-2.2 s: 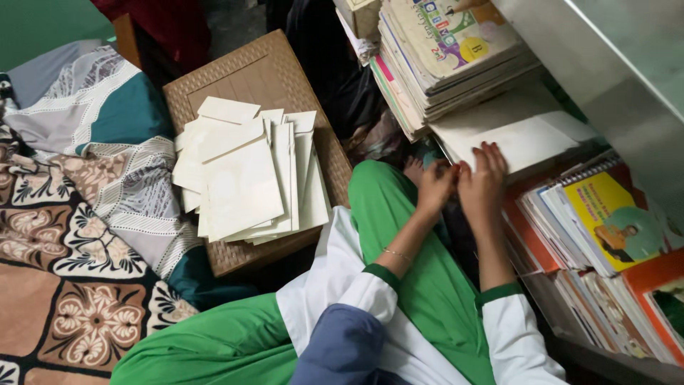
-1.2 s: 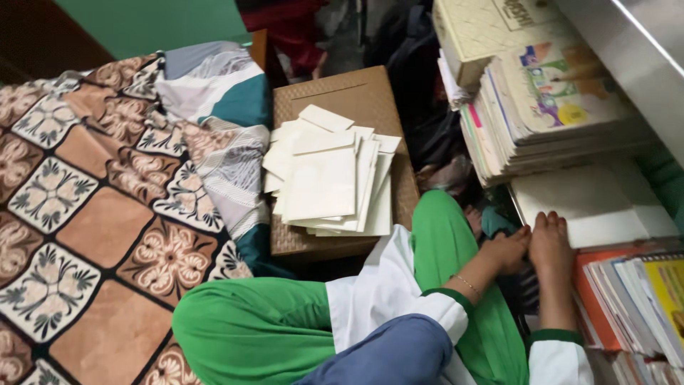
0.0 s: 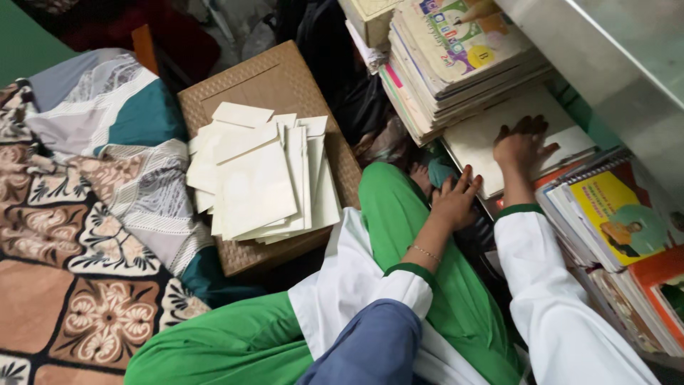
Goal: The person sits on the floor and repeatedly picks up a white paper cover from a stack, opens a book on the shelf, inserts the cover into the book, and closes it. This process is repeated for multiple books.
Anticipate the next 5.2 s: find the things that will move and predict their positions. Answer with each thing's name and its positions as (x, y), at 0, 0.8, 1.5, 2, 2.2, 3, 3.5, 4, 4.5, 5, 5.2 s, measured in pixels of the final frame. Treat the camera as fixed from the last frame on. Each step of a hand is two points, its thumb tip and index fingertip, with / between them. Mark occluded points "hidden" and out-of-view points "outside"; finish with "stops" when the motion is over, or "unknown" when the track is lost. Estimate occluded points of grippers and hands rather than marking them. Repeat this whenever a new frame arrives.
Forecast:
white paper envelope: (254, 182) (254, 182) (254, 182) (266, 184) (268, 185) (281, 150) (281, 152) (285, 150) (309, 143) (413, 118) (478, 105)
left hand: (470, 217)/(480, 178) (437, 185)/(428, 166) (261, 219)/(240, 216) (266, 217)/(236, 218) (260, 219)/(238, 219) (259, 222)/(231, 195) (261, 223)/(240, 200) (265, 222)/(255, 209) (282, 219)/(262, 195) (349, 191)/(332, 163) (398, 161)/(375, 135)
right hand: (505, 129)/(531, 115) (386, 153)/(387, 149) (286, 221)/(288, 192) (296, 223)/(302, 191) (300, 220)/(309, 190) (314, 203)/(329, 160) (319, 203)/(329, 161) (319, 205)/(330, 163) (337, 202)/(363, 156) (396, 191)/(461, 146) (422, 177)/(501, 157)

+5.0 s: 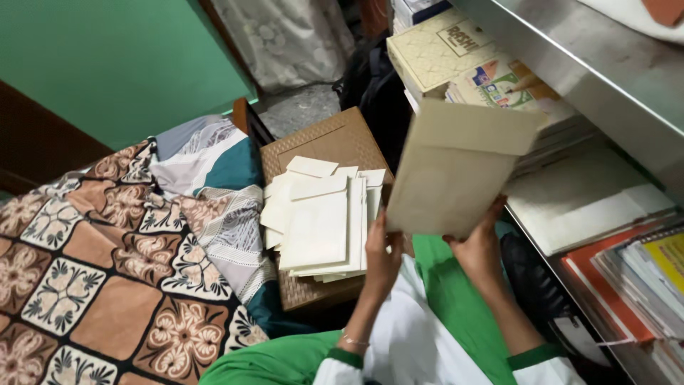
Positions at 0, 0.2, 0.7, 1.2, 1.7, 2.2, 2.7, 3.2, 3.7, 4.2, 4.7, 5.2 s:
white paper envelope: (457, 169) (518, 157) (560, 180) (564, 195) (564, 200) (570, 197) (573, 196) (571, 193) (571, 193) (524, 227) stops
left hand: (399, 233)/(384, 207) (444, 207)/(423, 183) (501, 208)/(487, 181) (517, 230)/(494, 201) (523, 238)/(491, 204) (522, 233)/(503, 204) (515, 248)/(515, 220) (514, 258)/(521, 224) (517, 258)/(521, 225) (495, 215)/(491, 195) (301, 269)/(276, 257) (312, 270)/(282, 264)
right hand: (443, 235)/(505, 194) (468, 223)/(547, 205) (514, 240)/(578, 222) (534, 252)/(572, 236) (544, 253)/(546, 256) (543, 251)/(548, 249) (546, 246)/(552, 248) (539, 241)/(542, 240) (526, 240)/(529, 229) (488, 208)/(488, 201) (333, 270)/(339, 238) (339, 271)/(344, 250)

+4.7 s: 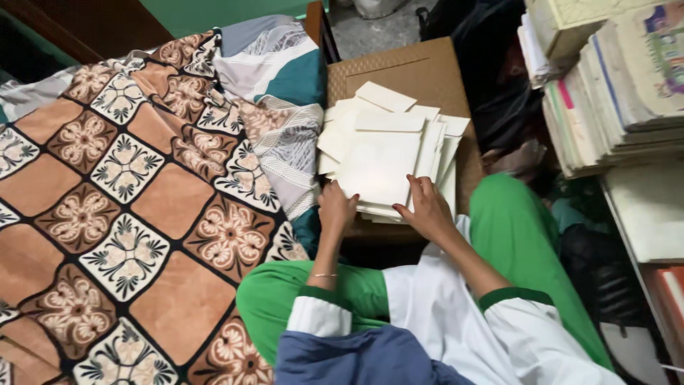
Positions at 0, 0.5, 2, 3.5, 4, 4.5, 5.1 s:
white paper envelope: (381, 158) (378, 159) (482, 126) outside outside outside outside
left hand: (358, 195)/(335, 178) (369, 199)/(340, 186) (422, 191)/(409, 157) (608, 235)/(611, 208) (581, 249)/(613, 214) (581, 247)/(612, 217) (587, 242)/(603, 209)
right hand: (395, 204)/(409, 174) (400, 206)/(410, 187) (485, 205)/(527, 153) (629, 223)/outside (643, 238)/(657, 234) (635, 236)/(657, 236) (631, 234)/(656, 231)

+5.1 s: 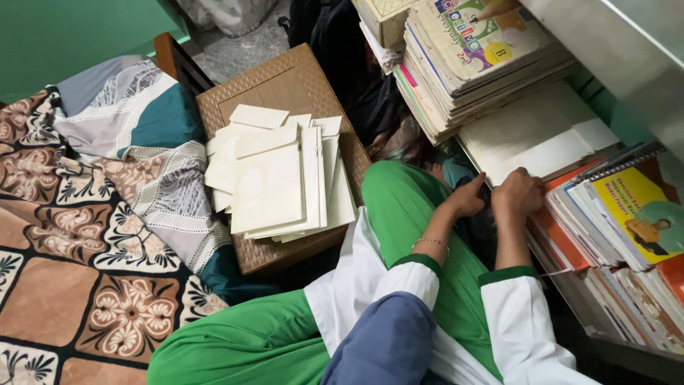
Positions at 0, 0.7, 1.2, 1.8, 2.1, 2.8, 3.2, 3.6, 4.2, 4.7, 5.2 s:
white paper envelope: (537, 134) (512, 134) (511, 129) (511, 126) (506, 124) (494, 112) (495, 112) (505, 119) (518, 129) (502, 159) (502, 159)
left hand: (480, 202)/(483, 170) (486, 166)/(473, 157) (515, 166)/(474, 153) (524, 185)/(476, 149) (516, 175)/(473, 150) (521, 174)/(478, 151) (530, 191)/(485, 151) (526, 194)/(487, 155) (514, 186)/(499, 171) (434, 192)/(432, 171) (284, 212)/(261, 214)
right hand: (505, 187)/(521, 180) (544, 89)/(572, 73) (558, 88)/(581, 77) (564, 87)/(582, 81) (562, 84)/(577, 79) (542, 55)/(566, 47) (543, 57)/(565, 46) (556, 86)/(571, 79) (549, 102)/(559, 101) (454, 110)/(458, 110) (315, 215)/(327, 190)

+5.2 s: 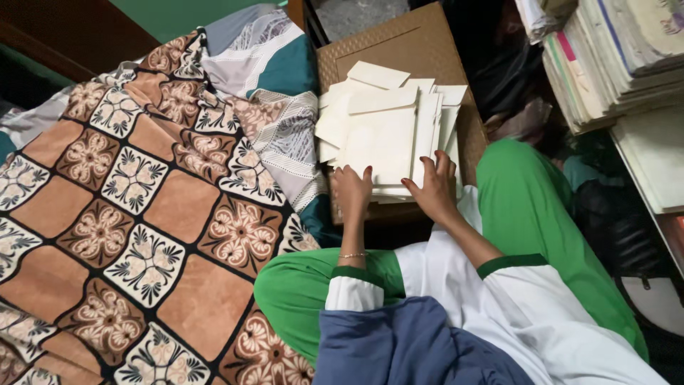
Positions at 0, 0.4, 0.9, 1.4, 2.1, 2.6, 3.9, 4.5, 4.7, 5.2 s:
white paper envelope: (378, 137) (381, 140) (460, 91) (678, 112) outside outside outside outside stops
left hand: (372, 173)/(349, 171) (378, 178)/(347, 169) (406, 150)/(374, 134) (576, 155)/(573, 139) (634, 199)/(622, 162) (618, 204)/(629, 160) (615, 207)/(640, 174) (620, 200)/(640, 178) (617, 203)/(640, 179) (621, 208)/(641, 174)
right hand: (404, 182)/(423, 159) (418, 179)/(422, 165) (479, 177)/(484, 163) (592, 201)/(612, 190) (660, 197)/(681, 185) (633, 197)/(648, 193) (637, 186)/outside (643, 189)/(670, 196) (645, 189)/(674, 195) (642, 191)/(659, 199)

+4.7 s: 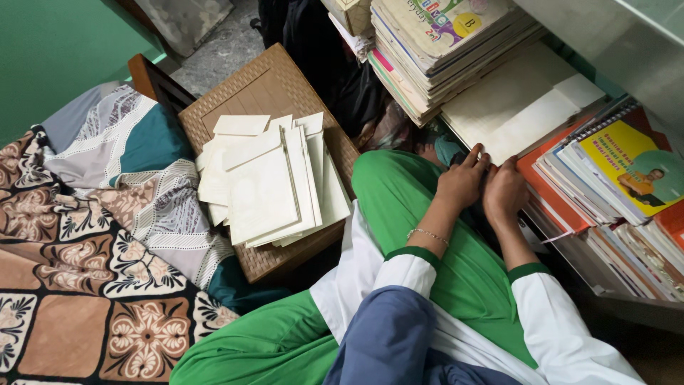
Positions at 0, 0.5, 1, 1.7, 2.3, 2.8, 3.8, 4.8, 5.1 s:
white paper envelope: (519, 105) (520, 102) (508, 115) (508, 115) (508, 115) (508, 115) hidden hidden hidden
white paper envelope: (262, 186) (262, 186) (262, 186) (262, 186) (281, 177) (380, 128) (518, 107) stops
left hand: (480, 180)/(487, 155) (484, 183)/(486, 152) (380, 182)/(374, 156) (269, 234)/(230, 235) (271, 222)/(232, 215) (336, 186)/(309, 171) (482, 154)/(459, 138) (474, 168)/(469, 139) (476, 168)/(471, 138)
right hand: (493, 163)/(513, 161) (491, 165)/(505, 167) (381, 169)/(386, 162) (296, 229)/(304, 213) (319, 209)/(327, 203) (409, 199)/(416, 194) (497, 161)/(509, 159) (490, 163)/(500, 169) (489, 162)/(500, 171)

